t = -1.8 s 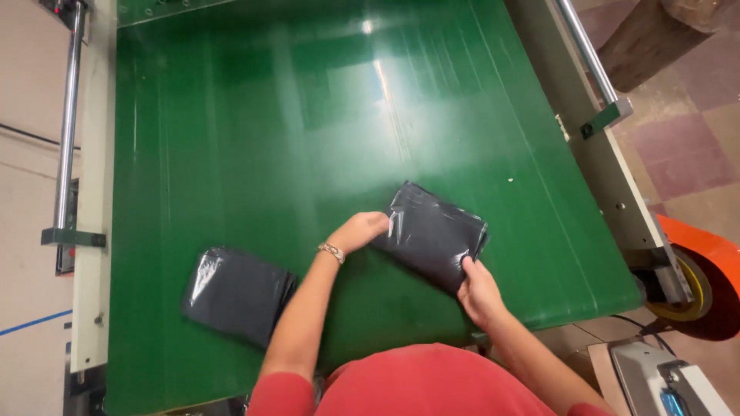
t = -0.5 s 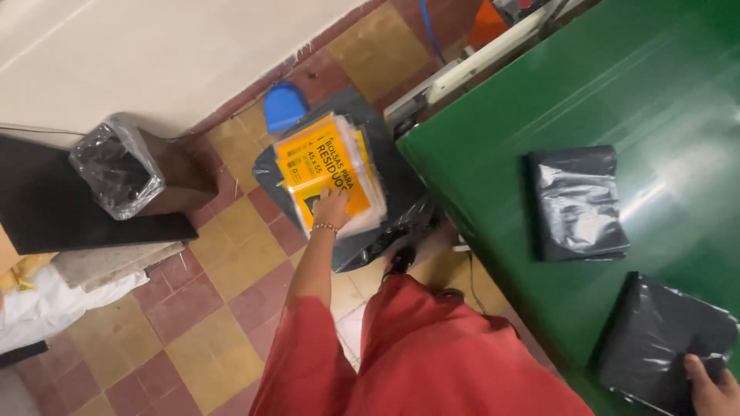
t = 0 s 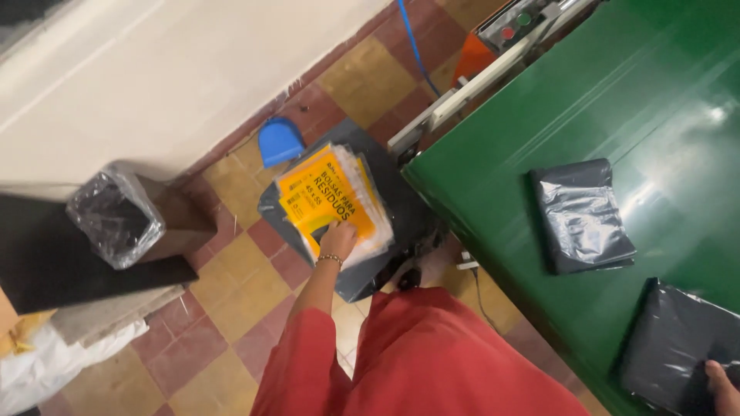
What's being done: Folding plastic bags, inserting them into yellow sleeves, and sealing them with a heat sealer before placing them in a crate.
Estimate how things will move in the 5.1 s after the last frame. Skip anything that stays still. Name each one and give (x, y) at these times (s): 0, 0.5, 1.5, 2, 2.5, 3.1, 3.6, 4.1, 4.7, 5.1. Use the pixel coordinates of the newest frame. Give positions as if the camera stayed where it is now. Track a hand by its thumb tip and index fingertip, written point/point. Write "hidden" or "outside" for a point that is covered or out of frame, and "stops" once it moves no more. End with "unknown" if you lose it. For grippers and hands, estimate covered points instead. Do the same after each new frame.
folded black plastic bags: (661, 328) (623, 311) outside (674, 405) (639, 354) (640, 359) (640, 356) (638, 398) hidden hidden
yellow printed sleeve: (325, 201) (314, 202) (728, 253) (695, 265) (700, 263) (708, 261) (674, 267) (680, 352) outside (734, 341)
left hand: (356, 237)/(354, 235) (325, 206)/(326, 206) (734, 315)/(733, 304) (715, 327)/(706, 326) (737, 355)/(724, 339) (738, 335)/(736, 330) (634, 296)/(617, 292) (625, 357)/(615, 359) outside (581, 182)/(578, 160)

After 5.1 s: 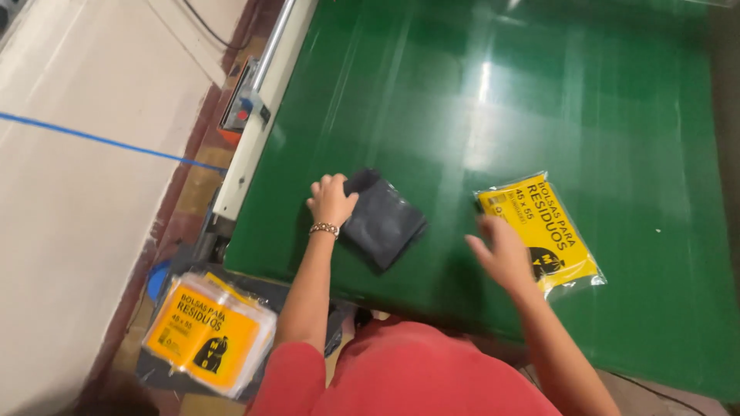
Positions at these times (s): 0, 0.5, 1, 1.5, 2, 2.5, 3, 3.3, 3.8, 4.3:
folded black plastic bags: (379, 218) (400, 242) (415, 240) (405, 257) (441, 295) (438, 284) (421, 282) (401, 284) (400, 276) (411, 300)
yellow printed sleeve: hidden (182, 337) (189, 331) (95, 335) (331, 214) (389, 194) (390, 189) (402, 189) (393, 191) (409, 242)
left hand: (358, 199)/(347, 184) (272, 312)/(271, 313) (231, 343)/(235, 351) (98, 351)/(94, 352) (386, 234)/(383, 232) (412, 230)/(408, 232) (411, 230)/(407, 230) (416, 233)/(413, 230) (354, 243)/(350, 241) (369, 284)/(365, 279)
right hand: (471, 239)/(483, 219) (405, 230)/(408, 221) (418, 231)/(421, 226) (414, 245)/(411, 238) (456, 290)/(454, 272) (462, 285)/(464, 273) (447, 280)/(449, 265) (413, 267)/(419, 254) (428, 230)/(431, 236) (452, 259)/(457, 273)

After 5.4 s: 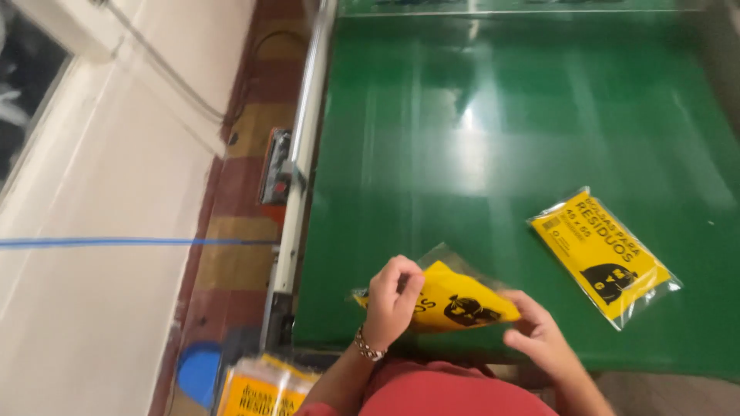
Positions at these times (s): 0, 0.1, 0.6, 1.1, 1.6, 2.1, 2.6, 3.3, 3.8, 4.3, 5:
yellow printed sleeve: (445, 298) (458, 296) (583, 408) outside outside outside outside outside outside outside outside
left hand: (422, 272)/(420, 279) (439, 272)/(438, 279) (630, 382)/(624, 378) outside outside outside outside outside outside outside outside
right hand: (512, 331)/(495, 298) (518, 318)/(509, 306) outside outside outside outside outside outside outside outside outside

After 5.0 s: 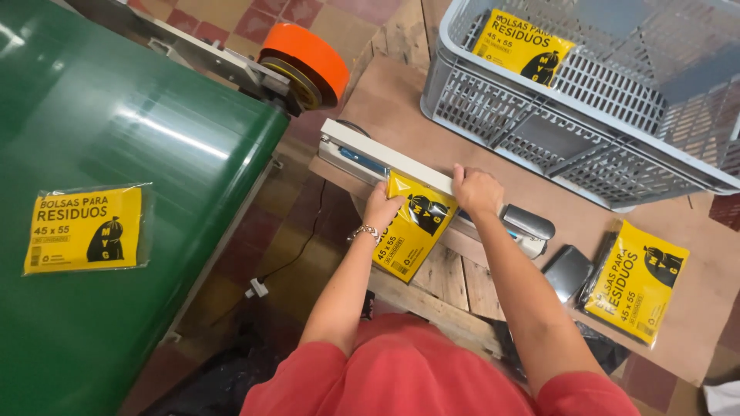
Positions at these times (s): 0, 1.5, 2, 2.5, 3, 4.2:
yellow printed sleeve: (87, 229) (87, 229) (83, 235) (89, 227) (291, 226) (413, 261)
yellow printed sleeve: (413, 225) (359, 242) outside (489, 100) stops
left hand: (409, 202)/(401, 194) (227, 252)/(224, 243) (115, 261)/(106, 277) (126, 237)/(122, 241) (292, 241)/(294, 256) (404, 226)/(407, 224)
right hand: (456, 166)/(463, 180) (358, 248)/(352, 236) outside (604, 32)/(610, 36) (329, 210)/(318, 218) (443, 255)/(451, 248)

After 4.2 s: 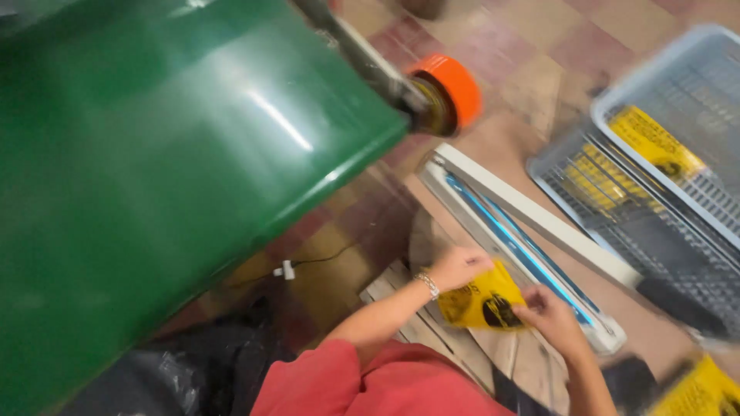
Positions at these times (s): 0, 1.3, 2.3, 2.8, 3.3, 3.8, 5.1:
yellow printed sleeve: (481, 300) (492, 265) (472, 265) (481, 262) (485, 264) (525, 291) (735, 211)
heat sealer with lever arm: (532, 243) (524, 237) (506, 226) (519, 240) (521, 240) (535, 243) (535, 243)
left hand: (491, 264)/(492, 264) (479, 214)/(479, 220) (481, 238)/(471, 229) (484, 240)/(477, 226) (487, 241)/(480, 230) (506, 298)/(508, 276) unknown
right hand: (515, 307)/(524, 303) (555, 230)/(556, 245) (552, 226)/(554, 244) (556, 231)/(558, 250) (558, 230)/(557, 239) (512, 308)/(556, 260) (699, 195)/(719, 192)

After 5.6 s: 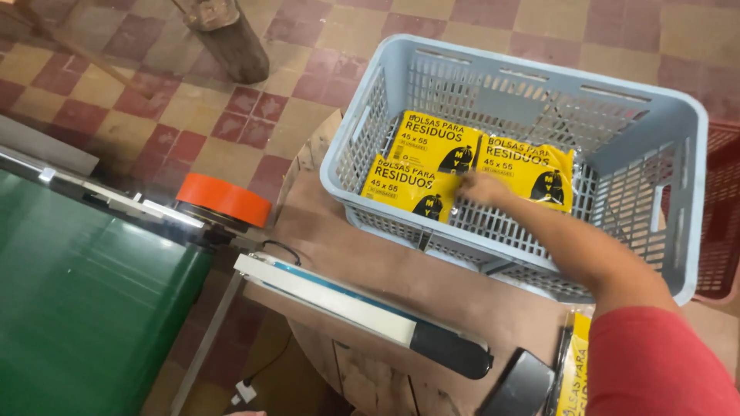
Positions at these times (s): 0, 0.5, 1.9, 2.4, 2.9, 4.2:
yellow printed sleeve: (525, 172) (513, 181) hidden (483, 179) stops
yellow packet of black bags: (572, 364) (572, 364) (446, 405) (374, 354) (358, 339) (345, 332)
heat sealer with lever arm: (361, 314) (361, 314) (361, 314) (361, 314) (361, 314) (356, 298)
right hand: (456, 195)/(456, 180) (510, 170)/(514, 173) unknown

